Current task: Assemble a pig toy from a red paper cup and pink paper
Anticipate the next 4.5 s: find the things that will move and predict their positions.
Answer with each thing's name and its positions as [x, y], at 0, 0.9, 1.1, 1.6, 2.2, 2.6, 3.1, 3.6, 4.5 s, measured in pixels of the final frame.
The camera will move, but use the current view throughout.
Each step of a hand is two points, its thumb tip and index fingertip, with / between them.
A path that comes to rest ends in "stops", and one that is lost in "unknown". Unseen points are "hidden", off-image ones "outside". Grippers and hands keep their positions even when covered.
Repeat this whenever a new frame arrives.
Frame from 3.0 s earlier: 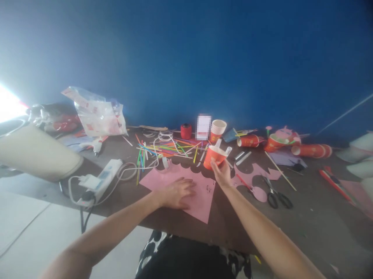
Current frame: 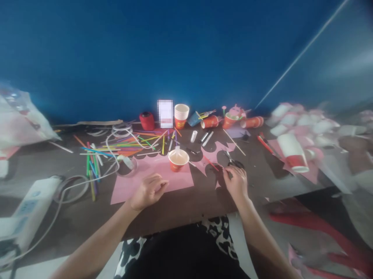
pink paper pig face cutout: [222, 177] [176, 180] [172, 184] [165, 169] [141, 171] [177, 166] [182, 172] stops
white glue stick: [194, 136] [194, 136] [195, 136] [186, 189] [185, 183] [208, 177] [192, 177] [192, 181] [196, 176]
left hand: [166, 186]/[169, 185] [174, 177]/[180, 178] [170, 185]/[176, 186] [154, 171]/[163, 175] [132, 176]/[141, 184] [171, 168]/[170, 179] [177, 173]/[182, 184] [179, 173]/[183, 184] [181, 174]/[184, 184]
right hand: [227, 172]/[225, 172] [203, 151]/[204, 143] [193, 138]/[196, 135] [186, 192]/[186, 185] [188, 181]/[185, 187] [206, 180]/[205, 172] [189, 181]/[185, 174] stops

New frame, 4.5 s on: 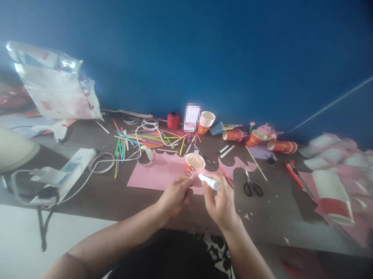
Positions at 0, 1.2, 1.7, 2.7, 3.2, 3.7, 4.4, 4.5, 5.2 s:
white glue stick: [209, 181] [205, 184] [209, 179] [201, 183] [212, 178] [202, 180] [198, 182] [203, 178] [205, 180]
right hand: [203, 186]/[201, 179] [202, 185]/[201, 178] [203, 184]/[203, 177] [198, 185]/[197, 179] [208, 181]/[208, 175] [200, 183]/[199, 176] [196, 185]/[195, 179] [198, 183]/[197, 177] [200, 183]/[200, 178]

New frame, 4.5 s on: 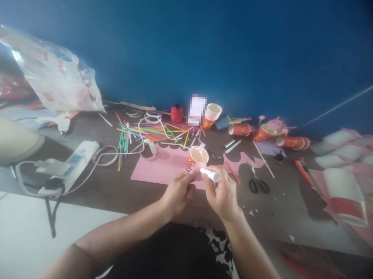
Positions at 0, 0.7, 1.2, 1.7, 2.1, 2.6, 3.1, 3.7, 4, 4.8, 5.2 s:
pink paper pig face cutout: [198, 170] [198, 172] [190, 159] [186, 157] [187, 157] [191, 157] [189, 155] [195, 157] [216, 147] [203, 148] [202, 147]
white glue stick: [210, 174] [213, 177] [227, 180] [198, 188] [196, 192] [211, 194] [228, 175] stops
left hand: [195, 170]/[197, 179] [194, 170]/[197, 178] [187, 161]/[184, 167] [184, 160]/[184, 162] [187, 158]/[185, 171] [186, 159]/[188, 166] [185, 155]/[184, 159] [190, 160]/[193, 162] [199, 152]/[201, 139] [203, 152]/[200, 152] [202, 149]/[202, 148]
right hand: [205, 179]/[204, 173] [207, 179]/[207, 174] [220, 181]/[223, 172] [199, 193]/[200, 186] [195, 196]/[193, 188] [212, 195]/[211, 187] [220, 170]/[218, 168] [202, 162]/[201, 163] [217, 152]/[217, 153] unknown

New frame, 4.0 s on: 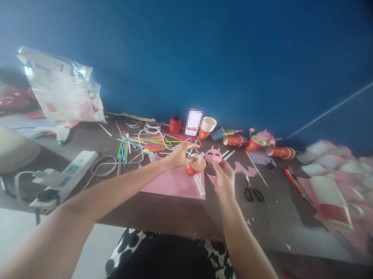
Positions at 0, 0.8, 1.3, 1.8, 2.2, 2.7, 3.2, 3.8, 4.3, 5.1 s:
red paper cup with tabs: [196, 165] [196, 167] [197, 167] [201, 167] [201, 167] [202, 166] [203, 166] [200, 166] [196, 162] [203, 163]
pink paper pig face cutout: [213, 157] [201, 157] [200, 157] [201, 158] [201, 158] [201, 157] [202, 155] [198, 152] [195, 147] [206, 146]
left hand: [198, 162]/[200, 149] [201, 161]/[199, 161] [200, 158]/[201, 157] [200, 160]/[200, 158] [201, 157]/[199, 159] [201, 159]/[201, 158] [199, 159]/[197, 160] [196, 171]/[196, 152] [193, 166]/[187, 147] [194, 170]/[194, 153]

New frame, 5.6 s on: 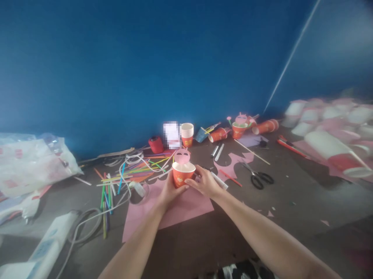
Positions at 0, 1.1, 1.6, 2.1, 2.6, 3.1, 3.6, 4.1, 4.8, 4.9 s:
red paper cup with tabs: [183, 174] [181, 175] [181, 175] [182, 176] [184, 177] [185, 179] [183, 178] [182, 182] stops
pink paper pig face cutout: [182, 157] [176, 159] [175, 156] [178, 157] [183, 157] [182, 159] [179, 167] [179, 165] [181, 167] [182, 167]
left hand: [188, 185]/[180, 169] [186, 183]/[180, 169] [183, 182]/[179, 168] [168, 174]/[170, 164] [171, 174]/[173, 170] [172, 175]/[173, 173] [171, 176]/[175, 173] [183, 182]/[175, 167] [180, 180]/[178, 169] [181, 181]/[178, 169]
right hand: [186, 180]/[187, 172] [195, 172]/[195, 174] [196, 170]/[196, 172] [196, 171]/[197, 174] [195, 175]/[193, 173] [195, 174]/[194, 173] [197, 176]/[193, 175] [195, 178]/[192, 178] [193, 182]/[191, 183] [194, 182]/[192, 184]

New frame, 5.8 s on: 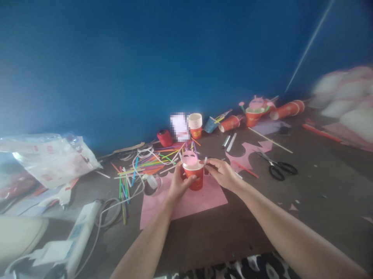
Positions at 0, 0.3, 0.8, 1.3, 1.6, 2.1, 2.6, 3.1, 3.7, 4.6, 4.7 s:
pink paper pig face cutout: [190, 159] [192, 162] [192, 163] [194, 161] [192, 162] [192, 165] [192, 166] [192, 165] [194, 165] [195, 162] [195, 161]
left hand: [196, 176]/[188, 161] [183, 167]/[187, 166] [184, 167]/[188, 168] [187, 167]/[191, 166] [186, 167]/[187, 167] [183, 167]/[184, 167] [183, 168]/[184, 169] [182, 166]/[183, 171] [183, 167]/[181, 171] [185, 166]/[184, 167] [185, 166]/[184, 166]
right hand: [206, 166]/[200, 165] [208, 164]/[201, 163] [207, 164]/[200, 164] [209, 161]/[201, 161] [208, 161]/[200, 160] [211, 157]/[203, 162] [208, 160]/[207, 168] stops

